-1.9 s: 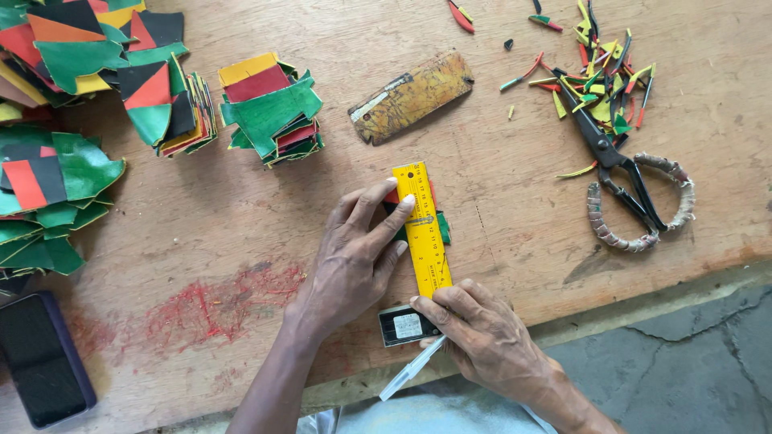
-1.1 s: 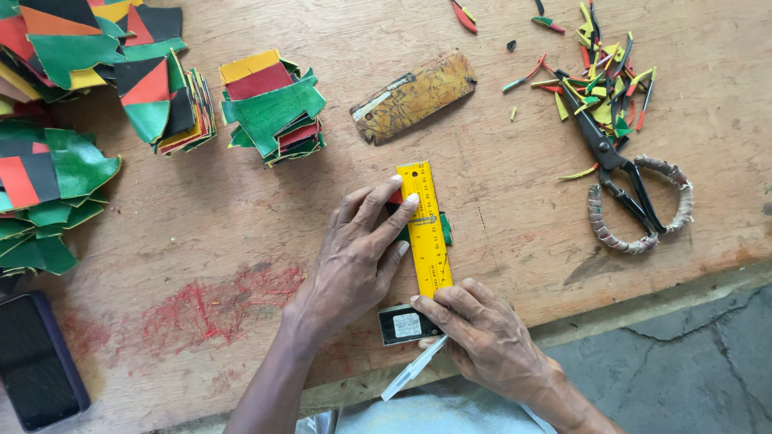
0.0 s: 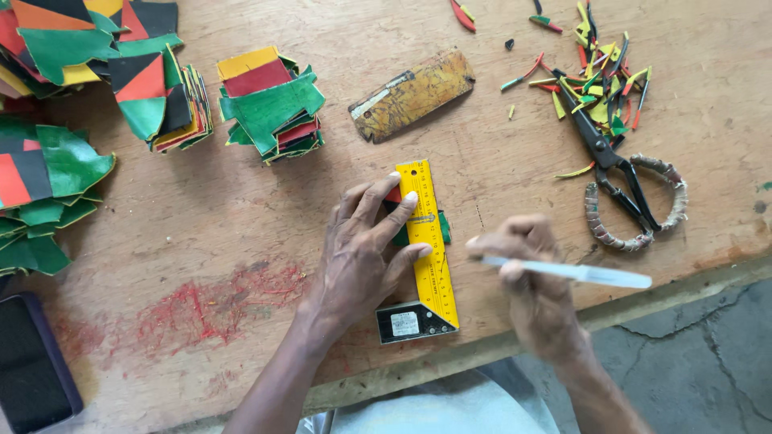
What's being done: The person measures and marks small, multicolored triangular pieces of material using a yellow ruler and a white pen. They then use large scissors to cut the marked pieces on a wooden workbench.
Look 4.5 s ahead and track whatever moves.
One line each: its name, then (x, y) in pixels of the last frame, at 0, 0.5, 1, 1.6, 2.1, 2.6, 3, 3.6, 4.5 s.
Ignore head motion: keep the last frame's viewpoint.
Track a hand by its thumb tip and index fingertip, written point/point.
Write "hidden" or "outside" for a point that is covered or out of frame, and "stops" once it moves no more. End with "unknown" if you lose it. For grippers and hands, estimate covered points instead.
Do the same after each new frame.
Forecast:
yellow try-square ruler: (427, 247) (422, 247) (420, 248) (425, 256) (449, 230) (467, 172) (461, 171) (465, 170) (504, 151)
white pen: (561, 271) (507, 238) (505, 288) (488, 182) (518, 162) stops
red, black and green leather piece: (402, 218) (398, 216) (397, 217) (401, 220) (414, 221) (409, 209) (388, 199) (302, 85) (393, 175)
stack of leather pieces with yellow, maroon and green top: (270, 105) (270, 105) (270, 105) (270, 105) (270, 105) (270, 105) (270, 105) (270, 105) (379, 200)
left hand: (425, 254)/(412, 198) (423, 252)/(409, 198) (422, 253)/(407, 198) (400, 234)/(391, 184) (402, 234)/(388, 202) (389, 217)/(393, 200) (367, 196)/(367, 184) (309, 83)/(267, 53) (407, 192)/(373, 110)
right hand: (492, 271)/(468, 249) (462, 228)/(456, 216) (461, 272)/(453, 261) (495, 207)/(510, 154) (435, 332)/(441, 280) (458, 268)/(449, 221) (450, 267)/(442, 218) (448, 267)/(445, 216) (602, 227)/(634, 201)

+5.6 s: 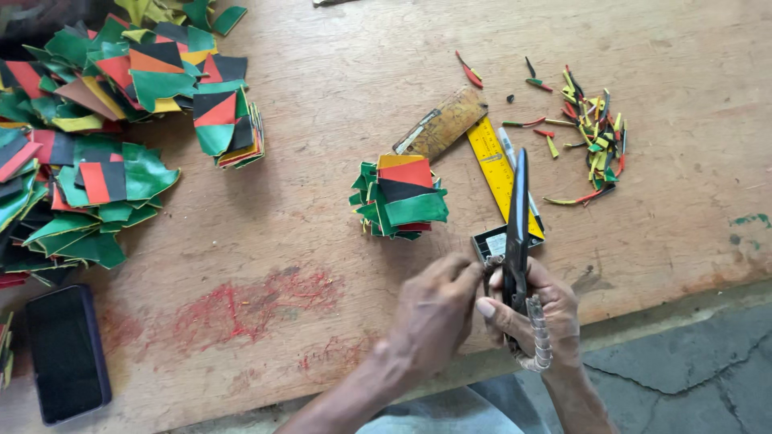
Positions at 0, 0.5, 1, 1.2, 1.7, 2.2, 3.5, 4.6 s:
large black scissors with wrapped handles: (516, 268) (508, 271) (477, 306) (454, 319) (443, 321) (436, 306) (436, 296) (444, 292)
red, black and green leather piece: (409, 193) (415, 196) (388, 170) (365, 185) (386, 194) (380, 188) (386, 192) (395, 204)
left hand: (468, 290)/(475, 258) (418, 220)/(400, 172) (379, 192)/(366, 170) (382, 206)/(366, 166) (396, 218)/(379, 173) (397, 209)/(374, 165) (399, 211)/(379, 166) (409, 233)/(395, 189)
right hand: (485, 301)/(500, 288) (496, 294)/(497, 307) (462, 324)/(465, 322) (443, 338)/(449, 331) (434, 332)/(434, 324) (422, 306)/(436, 307) (431, 299)/(433, 307) (435, 295)/(436, 301)

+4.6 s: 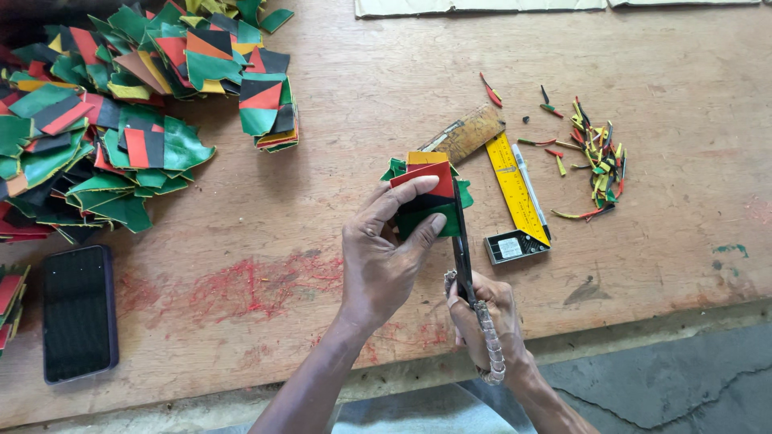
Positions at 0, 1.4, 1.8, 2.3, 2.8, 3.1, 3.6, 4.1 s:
red, black and green leather piece: (426, 201) (429, 210) (422, 222) (424, 196) (418, 193) (417, 192) (415, 192) (413, 198)
left hand: (443, 222)/(436, 182) (444, 230)/(429, 182) (428, 228)/(409, 194) (428, 215)/(416, 192) (431, 211)/(421, 175) (433, 210)/(421, 174) (429, 209)/(417, 173) (426, 216)/(412, 178)

